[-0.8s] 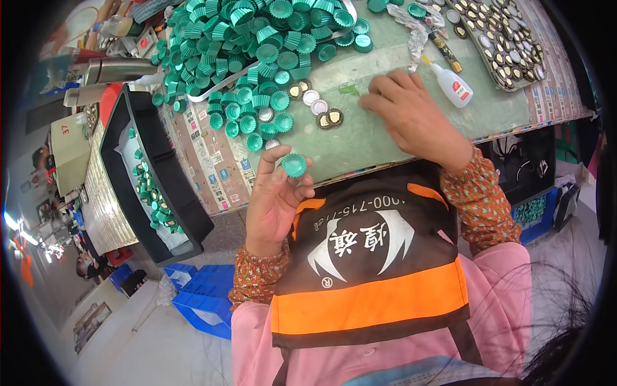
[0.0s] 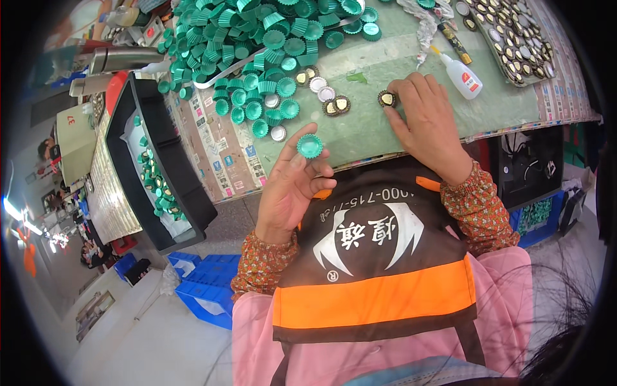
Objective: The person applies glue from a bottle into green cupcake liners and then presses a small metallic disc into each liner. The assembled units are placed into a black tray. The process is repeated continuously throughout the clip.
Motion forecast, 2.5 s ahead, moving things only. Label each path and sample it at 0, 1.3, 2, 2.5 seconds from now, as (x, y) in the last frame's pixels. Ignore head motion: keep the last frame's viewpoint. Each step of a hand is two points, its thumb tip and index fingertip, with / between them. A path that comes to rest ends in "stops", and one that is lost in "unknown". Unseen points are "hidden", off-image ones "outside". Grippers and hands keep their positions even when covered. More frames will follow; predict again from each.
green cupcake liner: (309, 147) (323, 161) (327, 165) (328, 166)
small brown and gold disc: (387, 98) (332, 163) (333, 164) (333, 168)
left hand: (300, 157)/(310, 128) (314, 167)/(326, 143) (319, 168)/(331, 147) (326, 172)/(332, 148)
right hand: (393, 109)/(395, 93) (348, 178)/(336, 152) (350, 180)/(343, 158) (348, 185)/(342, 164)

